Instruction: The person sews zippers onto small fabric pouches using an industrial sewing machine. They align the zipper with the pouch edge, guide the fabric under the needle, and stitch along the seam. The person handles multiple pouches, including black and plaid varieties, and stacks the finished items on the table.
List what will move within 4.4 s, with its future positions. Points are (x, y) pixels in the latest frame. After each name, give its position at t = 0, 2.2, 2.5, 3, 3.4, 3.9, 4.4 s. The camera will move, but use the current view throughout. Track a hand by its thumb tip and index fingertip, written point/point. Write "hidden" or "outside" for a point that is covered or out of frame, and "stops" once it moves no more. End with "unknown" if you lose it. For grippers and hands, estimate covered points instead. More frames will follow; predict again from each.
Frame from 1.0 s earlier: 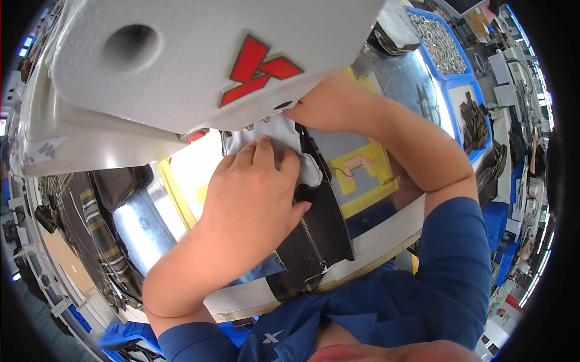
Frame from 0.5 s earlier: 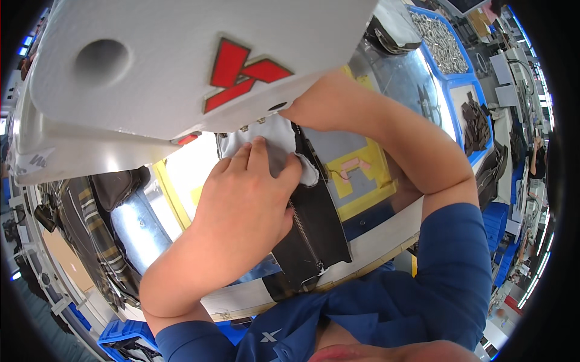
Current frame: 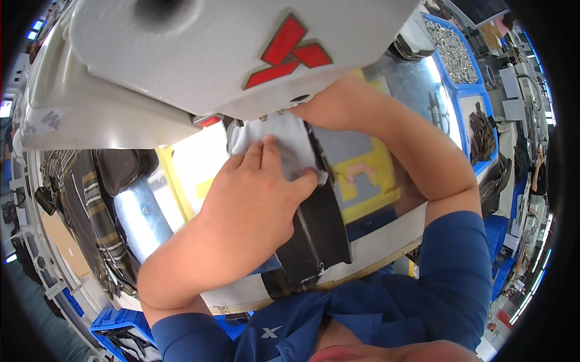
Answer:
long black zippered panel with plaid lining and attached pouch: (313, 222) (341, 313) (479, 316) (324, 268) (344, 259) (350, 254) (360, 250)
left hand: (278, 204)/(305, 170) (337, 306)/(350, 278) (415, 355)/(459, 321) (253, 224)/(256, 88) (335, 208)/(326, 162) (339, 216)/(329, 169) (323, 228)/(341, 214)
right hand: (290, 94)/(283, 85) (390, 312)/(382, 298) (400, 314)/(363, 287) (350, 309)/(326, 286) (360, 189)/(333, 163) (368, 206)/(352, 163) (376, 245)/(367, 188)

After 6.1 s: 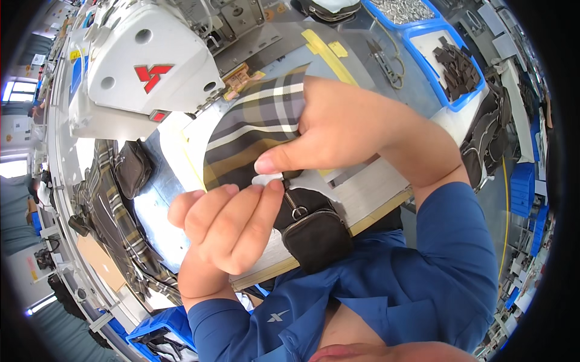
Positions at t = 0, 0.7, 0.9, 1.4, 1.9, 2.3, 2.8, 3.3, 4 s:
long black zippered panel with plaid lining and attached pouch: (290, 188) (281, 185) (276, 190) (271, 186) (269, 199) (275, 215) (274, 217) (270, 212) (250, 212)
left hand: (260, 198)/(277, 185) (259, 206)/(275, 199) (254, 208)/(271, 203) (250, 198)/(258, 203) (242, 206)/(244, 216) (253, 212)/(263, 225) (250, 214)/(249, 216) (259, 213)/(248, 215) (235, 233)/(228, 218)
right hand: (268, 172)/(248, 141) (265, 180)/(294, 167) (255, 174)/(249, 155) (259, 169)/(221, 114) (289, 167)/(260, 159) (282, 185)/(263, 179) (284, 193)/(253, 185) (281, 188)/(266, 179) (279, 213)/(276, 209)

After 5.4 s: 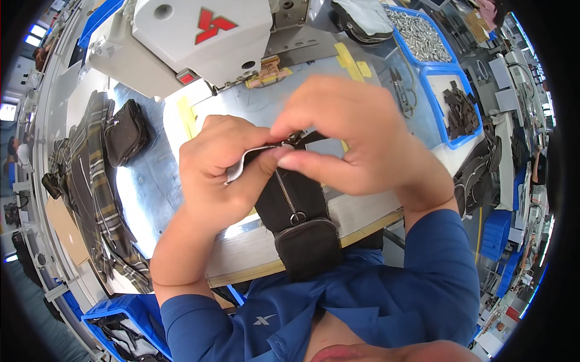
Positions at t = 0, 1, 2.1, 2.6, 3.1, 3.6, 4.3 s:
long black zippered panel with plaid lining and attached pouch: (290, 195) (287, 174) (297, 167) (301, 155) (300, 155) (300, 165) (297, 169)
left hand: (278, 151)/(275, 138) (265, 97)/(263, 90) (294, 163)/(276, 100) (296, 162)/(276, 102) (296, 162)/(276, 102) (287, 159)/(270, 101) (288, 154)/(272, 99)
right hand: (291, 151)/(288, 134) (278, 100)/(281, 105) (288, 134)/(286, 101) (289, 143)/(285, 106) (288, 143)/(285, 107) (303, 122)/(307, 100) (442, 92)/(446, 88)

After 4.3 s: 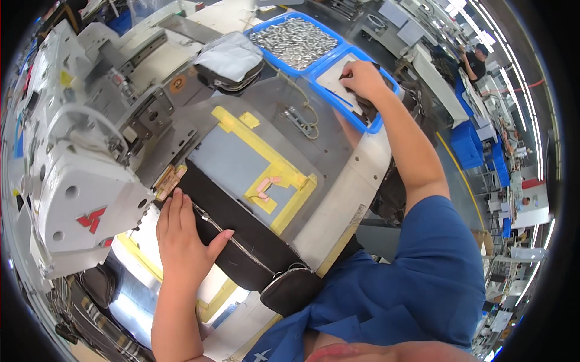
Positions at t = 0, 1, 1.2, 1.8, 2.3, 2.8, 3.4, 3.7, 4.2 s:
long black zippered panel with plaid lining and attached pouch: (240, 243) (241, 240) (240, 240) (236, 239) (234, 244) (233, 249) (230, 253) stops
small dark fabric tab: (347, 76) (189, 195) (188, 195) (186, 193) (180, 194) hidden hidden hidden hidden
left hand: (227, 233)/(186, 196) (237, 237)/(209, 209) (236, 237)/(208, 209) (223, 227)/(190, 202) (218, 227)/(186, 207) (214, 229)/(181, 211) (211, 232)/(175, 213) (212, 232)/(176, 213) (209, 235)/(174, 212)
right hand: (342, 81)/(345, 74) (203, 196)/(193, 187) (201, 196)/(192, 188) (203, 194)/(189, 190) (204, 200)/(194, 194) (198, 204)/(189, 196) (199, 206)/(186, 200) (197, 206)/(185, 200) (194, 210)/(185, 204)

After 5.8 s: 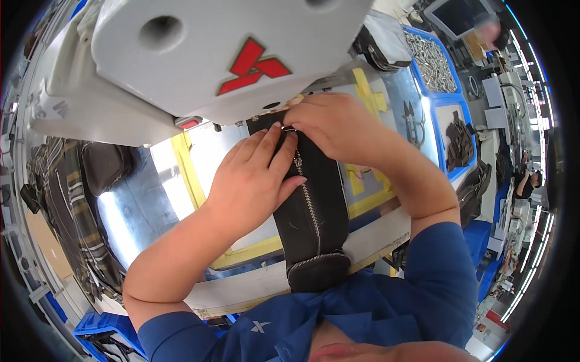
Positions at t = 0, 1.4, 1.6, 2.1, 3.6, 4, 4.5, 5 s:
long black zippered panel with plaid lining and attached pouch: (308, 201) (308, 202) (308, 200) (284, 204) stops
silver metal D-ring: (290, 129) (285, 125) (286, 125) (258, 121) stops
left hand: (296, 180)/(289, 138) (292, 189)/(283, 132) (290, 186)/(281, 133) (269, 169)/(252, 128) (281, 193)/(252, 128) (288, 204)/(250, 128) (282, 202)/(251, 126) (278, 192)/(252, 118)
right hand: (300, 128)/(290, 123) (301, 129)/(293, 121) (299, 128)/(293, 121) (275, 123)/(267, 117) (275, 170)/(269, 121) (272, 168)/(272, 121) (271, 167)/(271, 119) (271, 164)/(271, 116)

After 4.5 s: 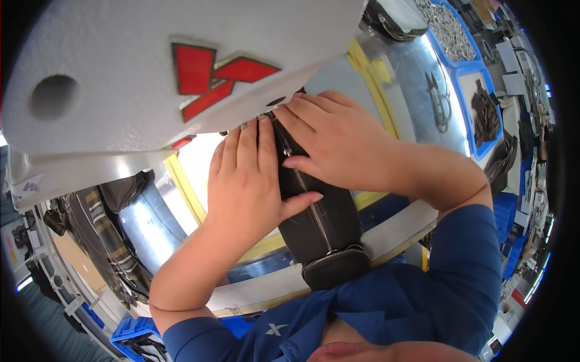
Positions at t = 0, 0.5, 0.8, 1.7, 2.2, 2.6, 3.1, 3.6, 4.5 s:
long black zippered panel with plaid lining and attached pouch: (314, 201) (310, 201) (310, 202) (306, 200) (300, 198) (300, 193) (305, 194) (324, 221) (324, 221)
small black zip pouch with white backing: (399, 15) (399, 15) (399, 15) (399, 15) (399, 15) (399, 15) (384, 3) (305, 197) (302, 193)
left hand: (306, 196)/(263, 119) (302, 185)/(262, 111) (302, 184)/(262, 111) (290, 185)/(254, 112) (294, 192)/(249, 112) (294, 188)/(249, 114) (300, 176)/(258, 114) (316, 241)/(263, 153) (266, 159)/(258, 145)
right hand: (291, 161)/(283, 109) (291, 158)/(283, 106) (291, 158)/(283, 106) (305, 180)/(309, 170) (294, 177)/(299, 167) (315, 141)/(311, 127) (406, 20)/(406, 15) (354, 175)/(342, 172) (300, 151)/(297, 141)

